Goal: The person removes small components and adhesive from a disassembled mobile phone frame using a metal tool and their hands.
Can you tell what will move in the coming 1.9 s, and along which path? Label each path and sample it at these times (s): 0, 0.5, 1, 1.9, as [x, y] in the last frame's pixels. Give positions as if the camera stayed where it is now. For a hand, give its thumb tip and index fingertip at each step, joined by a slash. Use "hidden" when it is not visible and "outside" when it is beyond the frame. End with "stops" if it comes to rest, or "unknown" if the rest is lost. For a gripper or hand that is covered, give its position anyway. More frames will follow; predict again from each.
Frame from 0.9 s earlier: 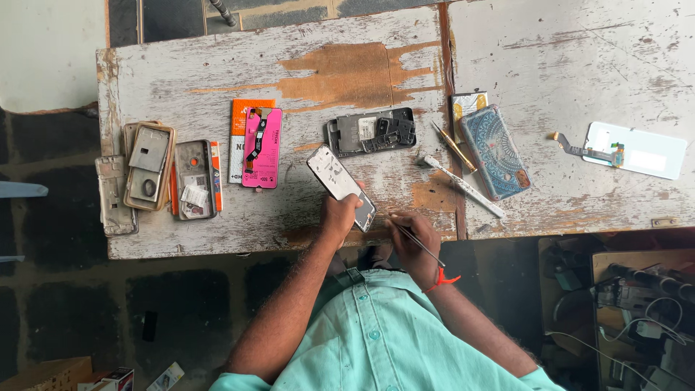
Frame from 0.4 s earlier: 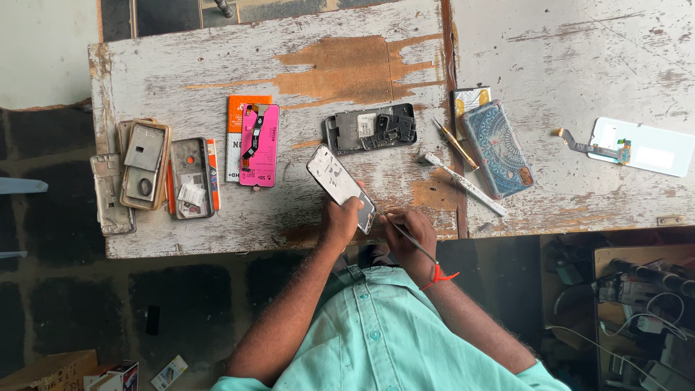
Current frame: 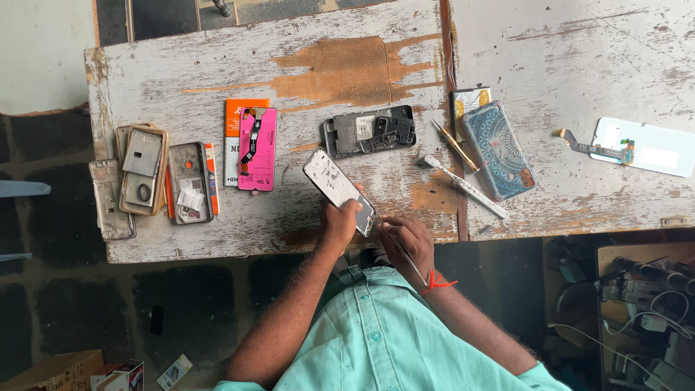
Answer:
metal tweezers: [406, 257] [402, 260] [411, 248] [407, 191]
right hand: [380, 229]/[387, 229] [385, 234]/[381, 223] [385, 226]/[395, 226] [417, 206]/[429, 201]

